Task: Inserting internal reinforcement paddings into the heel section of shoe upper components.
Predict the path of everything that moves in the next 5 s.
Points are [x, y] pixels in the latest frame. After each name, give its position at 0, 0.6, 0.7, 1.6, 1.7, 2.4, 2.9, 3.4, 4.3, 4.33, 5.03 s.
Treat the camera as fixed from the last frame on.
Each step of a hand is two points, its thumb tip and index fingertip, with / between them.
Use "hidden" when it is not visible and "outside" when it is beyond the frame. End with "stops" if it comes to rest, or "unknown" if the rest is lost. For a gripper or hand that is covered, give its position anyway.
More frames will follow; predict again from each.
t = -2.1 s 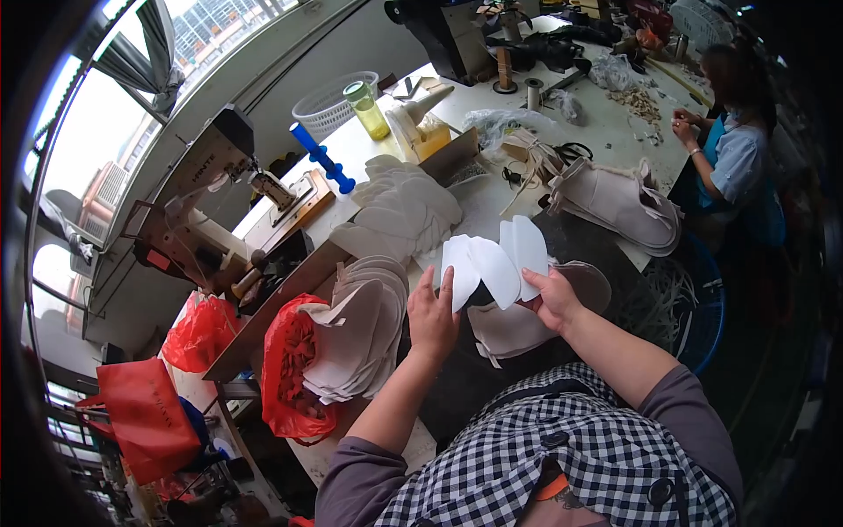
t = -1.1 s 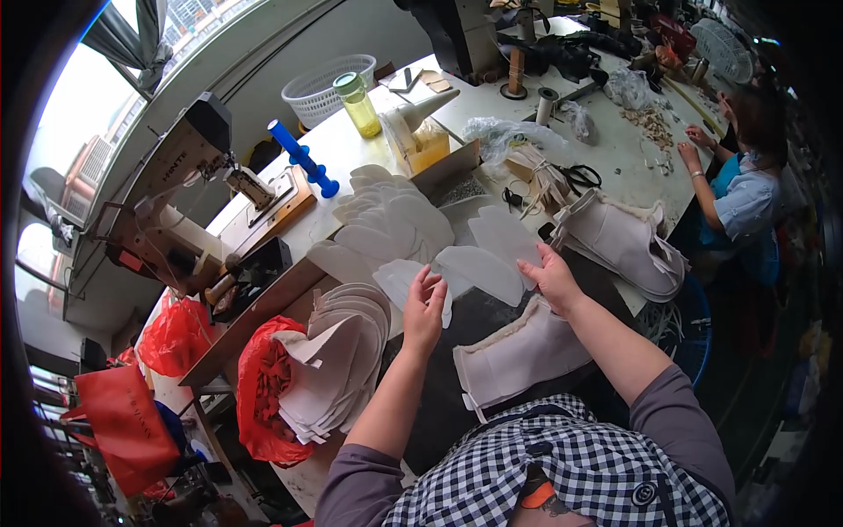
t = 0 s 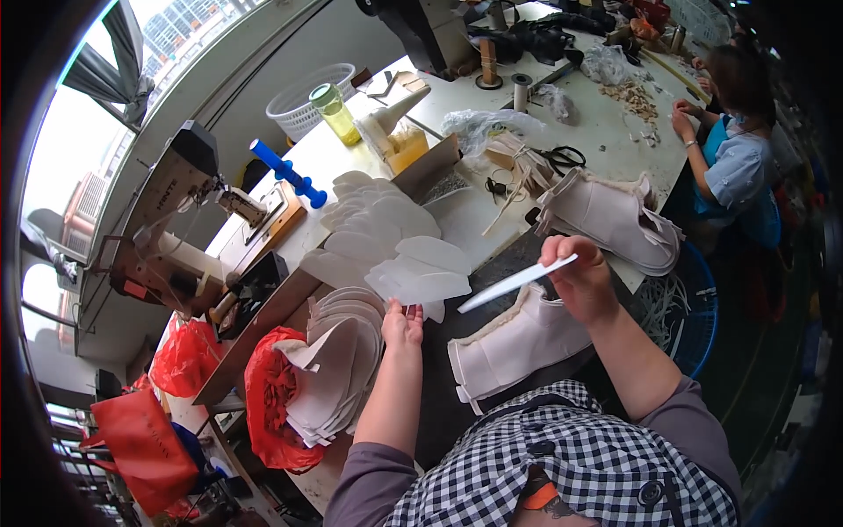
pale fur-trimmed boot upper: [516, 343] [516, 343] [516, 343] [501, 348] [500, 346] [543, 339] [531, 321] [508, 333] [509, 332] stops
white half-moon heel padding: [516, 282] [519, 375] [517, 388] [585, 371] [593, 354] [528, 438] [512, 348] [491, 367] [497, 368] stops
left hand: [389, 296]/[397, 295] [486, 344]/[492, 333] [492, 349]/[498, 339] [486, 386]/[492, 366] [486, 387]/[494, 370] [497, 362]/[493, 354] [509, 383]/[510, 369] [492, 391]/[476, 371] [485, 381]/[468, 369] [485, 381]/[468, 369] [493, 414]/[488, 399]
right hand: [560, 267]/[559, 255] [517, 376]/[514, 320] [511, 390]/[512, 326] [612, 365]/[602, 355] [617, 355]/[609, 345] [532, 408]/[526, 407] [527, 336]/[509, 333] [511, 341]/[503, 329] [512, 350]/[506, 335] [513, 351]/[506, 336] [509, 356]/[511, 341]

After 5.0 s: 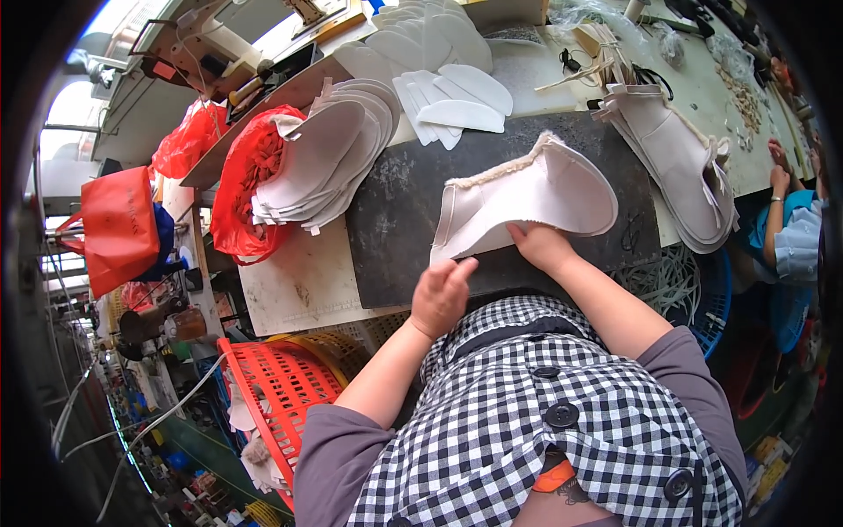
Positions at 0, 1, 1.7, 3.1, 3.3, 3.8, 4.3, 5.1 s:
pale fur-trimmed boot upper: [524, 198] [528, 196] [523, 194] [528, 201] [526, 199] [531, 195] [525, 199] [510, 213]
left hand: [460, 275]/[463, 253] [518, 266]/[508, 222] [498, 257]/[508, 224] [467, 292]/[478, 252] [509, 266]/[523, 226] [528, 248]/[533, 212] [522, 251]/[531, 213] [537, 261]/[567, 237]
right hand: [507, 226]/[517, 215] [557, 232]/[547, 221] [528, 227]/[533, 214] [527, 260]/[505, 235] [530, 260]/[514, 229] [545, 245]/[539, 230] [560, 233]/[549, 216] [580, 214]/[582, 201]

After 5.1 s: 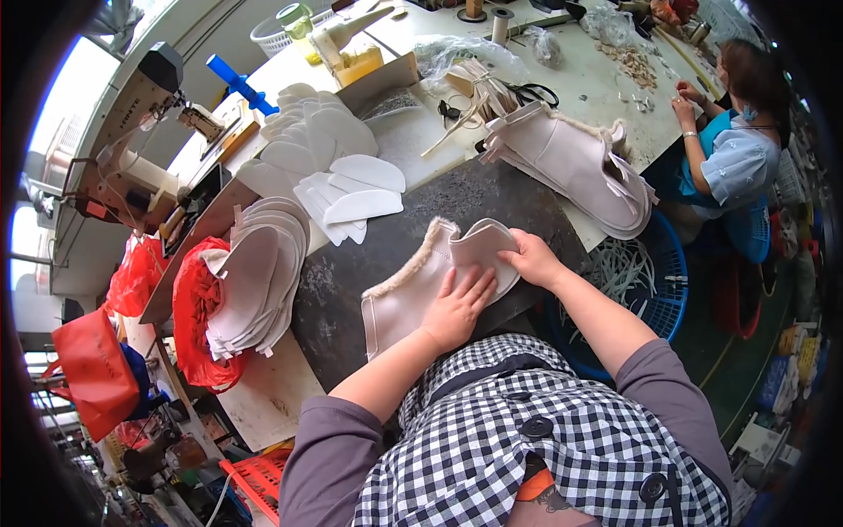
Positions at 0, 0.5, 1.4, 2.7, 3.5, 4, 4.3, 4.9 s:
pale fur-trimmed boot upper: [432, 281] [442, 279] [565, 159] stops
pale fur-trimmed boot upper: [246, 281] [246, 281] [251, 274] [380, 302] [425, 287] [425, 267] [429, 259] [409, 267]
white half-moon heel padding: [362, 206] [362, 206] [362, 206] [334, 251] [422, 418] [432, 356] [415, 271] [405, 315]
left hand: [474, 311]/[494, 279] [481, 334]/[494, 327] [247, 277]/[230, 281] [335, 271]/[325, 245] [407, 319]/[407, 294] [398, 282]/[395, 278] [401, 301]/[398, 288] [410, 327]/[396, 299]
right hand: [499, 253]/[498, 240] [507, 261]/[498, 248] [503, 272]/[498, 263] [368, 241]/[341, 230] [461, 392]/[434, 385] [446, 339]/[440, 332] [441, 291]/[432, 272] [420, 293]/[409, 277]

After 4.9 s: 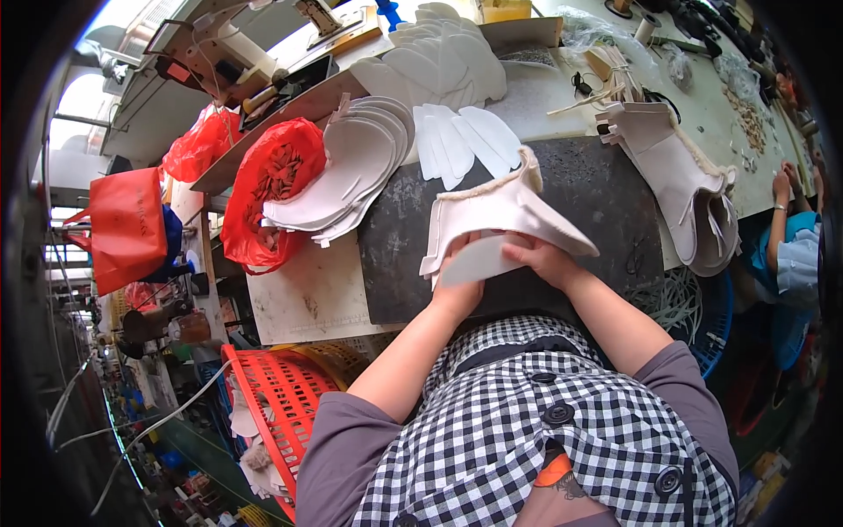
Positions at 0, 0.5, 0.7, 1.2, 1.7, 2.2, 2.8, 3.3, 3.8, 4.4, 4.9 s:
pale fur-trimmed boot upper: [501, 215] [477, 209] [479, 211] [477, 210] [477, 207] [475, 210] [480, 210] [478, 212] [479, 202] [484, 207] [490, 216]
white half-moon heel padding: [479, 260] [474, 246] [480, 248] [472, 246] [466, 248] hidden hidden hidden hidden hidden hidden
left hand: [478, 274]/[475, 242] [461, 249]/[450, 239] [460, 251]/[454, 247] [451, 247]/[441, 236] [439, 265]/[442, 242] [489, 301]/[493, 269] [492, 288]/[463, 245] [496, 284]/[479, 244] [481, 258]/[478, 221] [466, 259]/[461, 223] [467, 289]/[473, 255]
right hand: [506, 243]/[499, 224] [486, 231]/[490, 202] [489, 235]/[490, 208] [481, 232]/[484, 196] [478, 241]/[484, 196] [480, 236]/[490, 203] [496, 233]/[500, 224] [538, 255]/[531, 234] [493, 246]/[470, 205] [481, 239]/[460, 220] [508, 260]/[483, 254]

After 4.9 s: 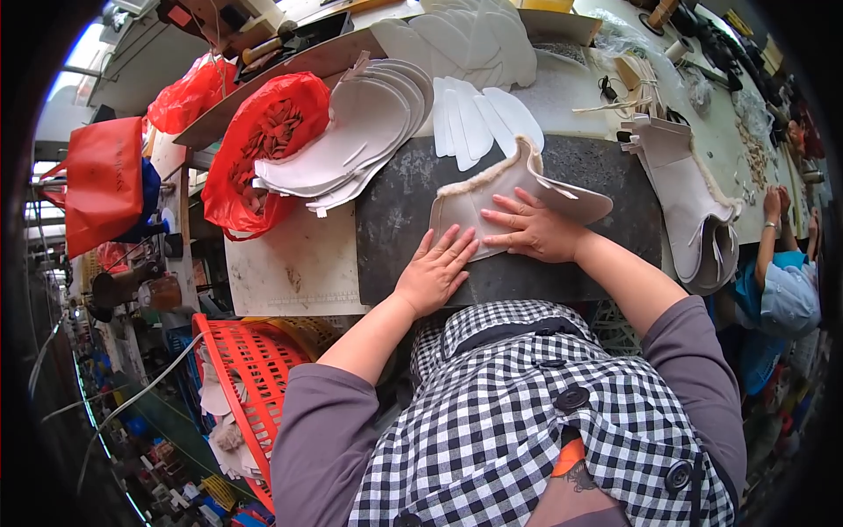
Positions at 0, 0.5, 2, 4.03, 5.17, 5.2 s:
pale fur-trimmed boot upper: [507, 204] [512, 220] [691, 189] stops
pale fur-trimmed boot upper: [345, 138] [345, 138] [348, 134] [493, 253] [529, 206] [528, 204]
white half-moon heel padding: hidden hidden hidden [514, 225] [485, 207] [485, 208]
left hand: [465, 275]/[476, 241] [516, 248]/[526, 215] [356, 157]/[343, 139] [505, 241]/[509, 235] [504, 291]/[512, 274] [492, 283]/[498, 264]
right hand: [511, 251]/[487, 241] [525, 278]/[506, 262] [569, 246]/[562, 230] [515, 264]/[491, 257] [504, 216]/[496, 197] [504, 217]/[496, 198]

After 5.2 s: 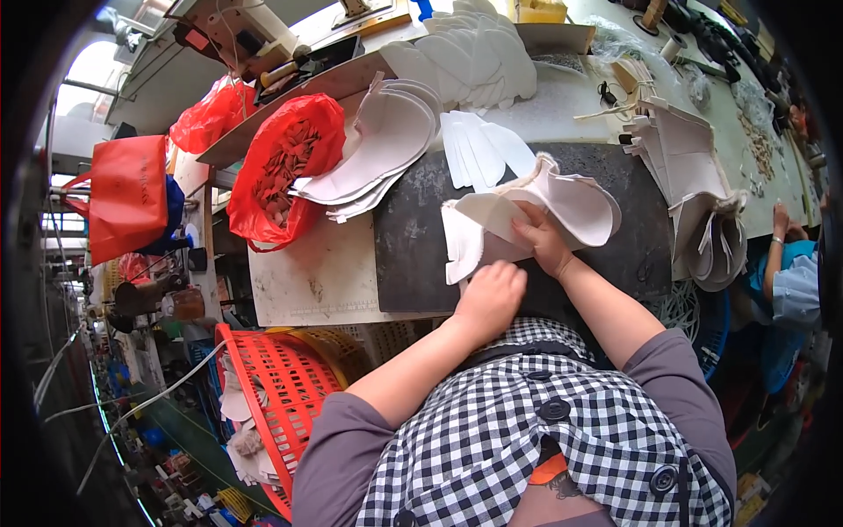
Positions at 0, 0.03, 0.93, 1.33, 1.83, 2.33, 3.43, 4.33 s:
pale fur-trimmed boot upper: [533, 211] [532, 209] [518, 214] [519, 212] [524, 214] [523, 218] [523, 221] [529, 231]
white half-moon heel padding: [494, 216] [494, 217] [488, 244] [490, 243] hidden hidden hidden hidden
left hand: [516, 295]/[523, 279] [504, 288]/[509, 269] [470, 249]/[461, 228] [468, 257]/[465, 228] [513, 287]/[514, 250] [517, 290]/[495, 243] [472, 287]/[470, 260] [475, 287]/[469, 250]
right hand: [512, 224]/[505, 207] [512, 225]/[504, 207] [512, 234]/[519, 222] [508, 232]/[507, 212] [509, 236]/[503, 228] [508, 236]/[504, 221] [501, 271]/[491, 263] [536, 277]/[505, 262]

